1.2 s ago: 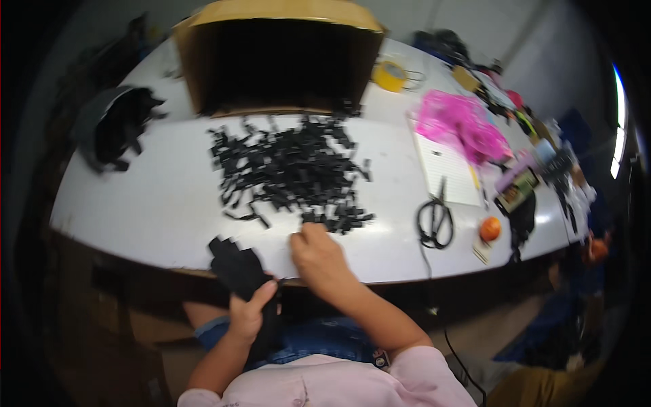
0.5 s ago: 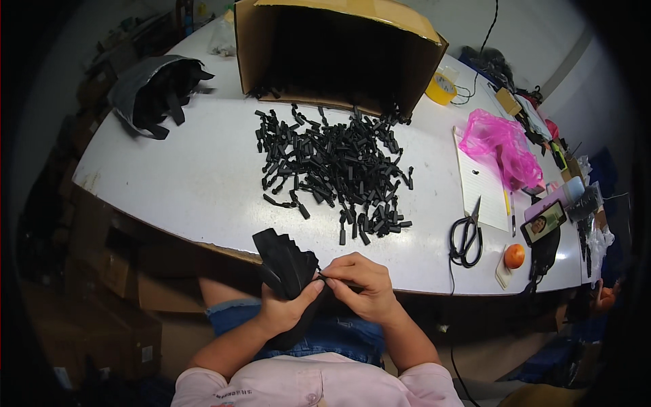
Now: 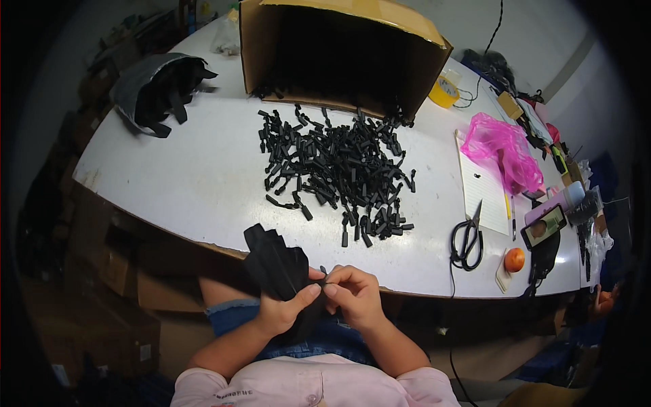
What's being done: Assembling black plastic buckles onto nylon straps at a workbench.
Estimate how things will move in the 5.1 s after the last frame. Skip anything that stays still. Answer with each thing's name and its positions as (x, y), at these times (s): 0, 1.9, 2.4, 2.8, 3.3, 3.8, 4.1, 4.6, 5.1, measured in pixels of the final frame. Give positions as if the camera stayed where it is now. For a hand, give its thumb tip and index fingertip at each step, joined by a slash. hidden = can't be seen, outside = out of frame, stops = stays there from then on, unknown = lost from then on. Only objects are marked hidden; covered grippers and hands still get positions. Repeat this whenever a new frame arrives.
bundle of black nylon straps: (282, 270) (292, 272) (292, 306) (286, 263) (285, 268) (293, 263) (295, 266) (285, 275) (291, 271)
black plastic buckle: hidden hidden hidden hidden hidden hidden (327, 261) (329, 275) (332, 289)
left hand: (315, 288)/(316, 274) (323, 297)/(321, 286) (322, 295)/(320, 291) (317, 280)/(315, 275) (316, 283)/(316, 279) (324, 283)/(324, 277) (329, 286)/(328, 278) (325, 287)/(324, 276) (325, 292)/(327, 280)
right hand: (328, 287)/(329, 284) (332, 291)/(330, 285) (335, 284)/(331, 284) (387, 245)/(389, 229) (401, 219)/(402, 212) (386, 242)/(387, 241) (338, 280)/(342, 276) (331, 289)/(335, 283) (337, 293)/(337, 292)

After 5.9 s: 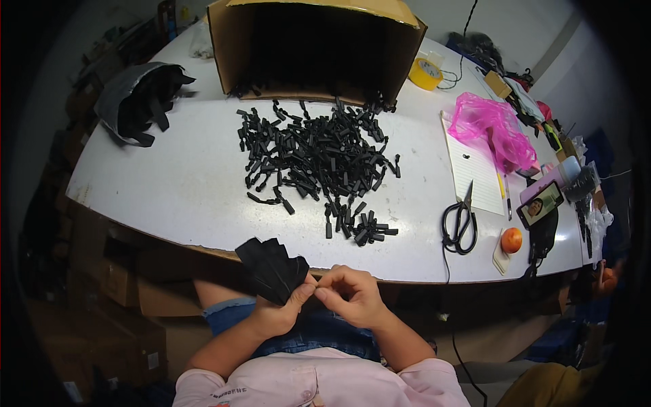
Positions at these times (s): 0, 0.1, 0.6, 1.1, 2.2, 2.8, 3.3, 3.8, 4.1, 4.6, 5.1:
bundle of black nylon straps: (277, 274) (269, 269) (285, 265) (280, 272) (286, 263) (285, 266) (291, 270) (281, 267) stops
black plastic buckle: hidden hidden hidden hidden (381, 215) (323, 262) (322, 274) (319, 270) (320, 270) (321, 279) (321, 283)
left hand: (312, 285)/(314, 283) (307, 280)/(309, 280) (315, 298)/(313, 278) (319, 293)/(314, 283) (314, 280)/(312, 273) (320, 281)/(319, 274) (320, 287)/(318, 276) (317, 282)/(314, 269) (316, 285)/(314, 271) (315, 282)/(318, 269) (317, 288)/(320, 277)
right hand: (317, 294)/(322, 288) (312, 316)/(315, 306) (319, 295)/(321, 285) (326, 292)/(322, 291) (389, 231)/(392, 225) (331, 282)/(330, 273) (334, 283)/(327, 274) (326, 285)/(327, 275) (325, 285)/(327, 280) (325, 284)/(326, 283) (323, 288)/(322, 287)

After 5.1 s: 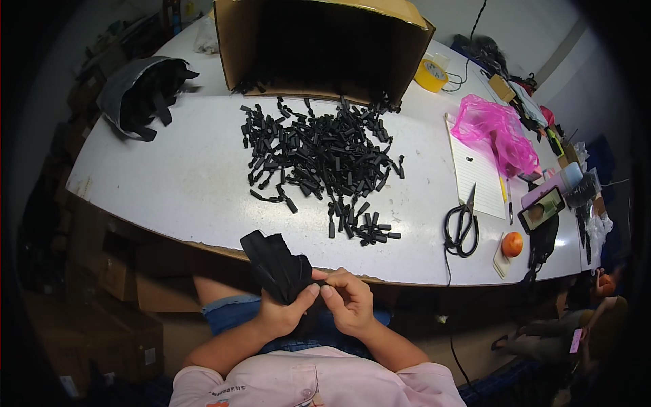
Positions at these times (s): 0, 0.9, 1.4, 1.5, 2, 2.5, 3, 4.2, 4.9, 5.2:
bundle of black nylon straps: (281, 270) (280, 271) (278, 276) (278, 271) (284, 271) (282, 273) (294, 261) (286, 261) stops
black plastic buckle: (321, 283) (323, 283) (326, 273) (314, 281) (328, 267) (324, 284) hidden hidden hidden hidden
left hand: (317, 288)/(321, 277) (319, 291)/(316, 279) (314, 293)/(311, 282) (311, 288)/(307, 276) (319, 292)/(318, 283) (320, 292)/(318, 291) (306, 281)/(309, 274) (318, 281)/(317, 274) stops
right hand: (324, 288)/(322, 287) (329, 291)/(330, 287) (324, 293)/(328, 285) (320, 292)/(323, 285) (329, 291)/(333, 281) (330, 295)/(333, 285) (315, 289)/(322, 281) (369, 250)/(371, 246) (365, 249)/(366, 245) (372, 254)/(370, 245)

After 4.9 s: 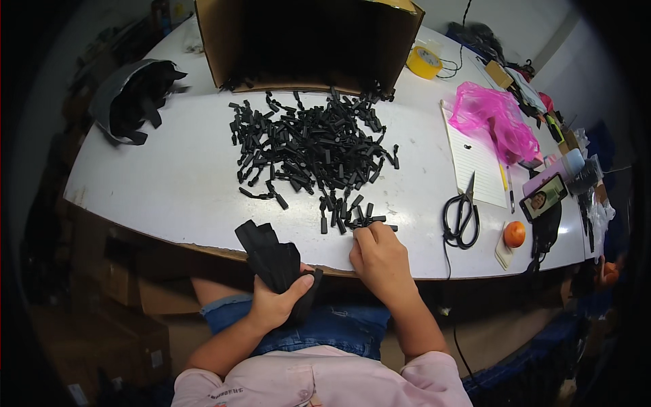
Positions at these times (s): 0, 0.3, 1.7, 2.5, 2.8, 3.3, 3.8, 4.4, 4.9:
bundle of black nylon straps: (275, 261) (276, 260) (274, 267) (278, 263) (275, 262) (291, 265) (268, 255) (303, 269) (282, 271)
black plastic buckle: hidden (359, 225) (322, 268) (321, 278) (317, 281) hidden hidden hidden hidden
left hand: (309, 277)/(308, 272) (311, 278)/(309, 271) (314, 280)/(311, 265) (311, 282)/(314, 270) (306, 279)/(308, 276) (307, 285)/(311, 284) (289, 267)/(304, 285) (326, 304)/(326, 300) (320, 291)/(315, 279)
right hand: (360, 244)/(361, 240) (367, 249)/(365, 240) (323, 281)/(326, 275) (321, 283)/(318, 283) (314, 285)/(319, 276) (311, 272)/(312, 254) (336, 339)/(334, 331) (321, 284)/(319, 273) (331, 289)/(328, 288)

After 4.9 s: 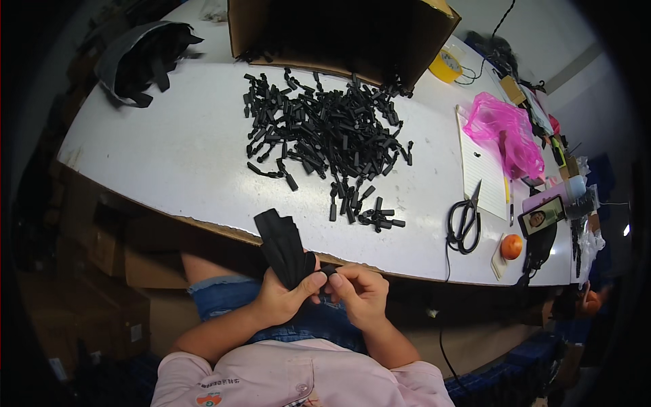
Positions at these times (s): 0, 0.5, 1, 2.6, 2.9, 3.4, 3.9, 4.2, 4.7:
bundle of black nylon straps: (286, 254) (290, 253) (291, 243) (276, 243) (275, 246) (279, 247) (299, 246) (273, 252) (283, 245)
black plastic buckle: (378, 207) (378, 207) (349, 232) (322, 253) (322, 266) hidden hidden hidden hidden
left hand: (323, 279)/(319, 266) (325, 279)/(325, 271) (327, 268)/(326, 261) (318, 272)/(321, 263) (315, 270)/(318, 257) (317, 271)/(317, 267) (318, 277)/(320, 269) (315, 278)/(313, 268) (315, 266)/(318, 263)
right hand: (334, 278)/(331, 277) (349, 266)/(355, 252) (361, 253)/(363, 244) (325, 274)/(328, 272) (326, 273)/(325, 270) (326, 274)/(329, 268) (320, 267)/(320, 253) (327, 274)/(327, 271) (341, 249)/(344, 243)

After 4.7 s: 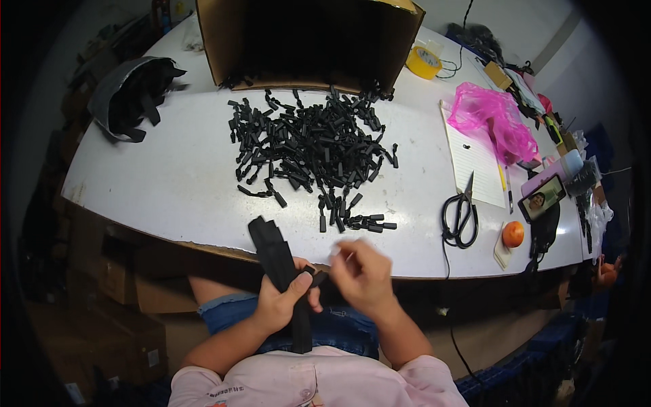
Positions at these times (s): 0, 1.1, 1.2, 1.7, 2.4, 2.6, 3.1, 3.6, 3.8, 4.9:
black plastic buckle: hidden (323, 266) (323, 266) (322, 273) (320, 274) (320, 273) (320, 275) (322, 272) (326, 280) (322, 277)
left hand: (310, 277)/(314, 274) (321, 280)/(319, 273) (320, 278)/(318, 272) (313, 283)/(313, 271) (316, 278)/(316, 269) (316, 278)/(316, 269) (317, 280)/(316, 270) (316, 286)/(319, 276) stops
right hand: (334, 259)/(337, 253) (334, 279)/(330, 269) (333, 280)/(329, 269) (326, 280)/(326, 276) (323, 280)/(323, 278) (321, 281)/(321, 279) (322, 281)/(323, 280) (325, 284)/(322, 286) (327, 284)/(325, 281) (326, 284)/(328, 280)

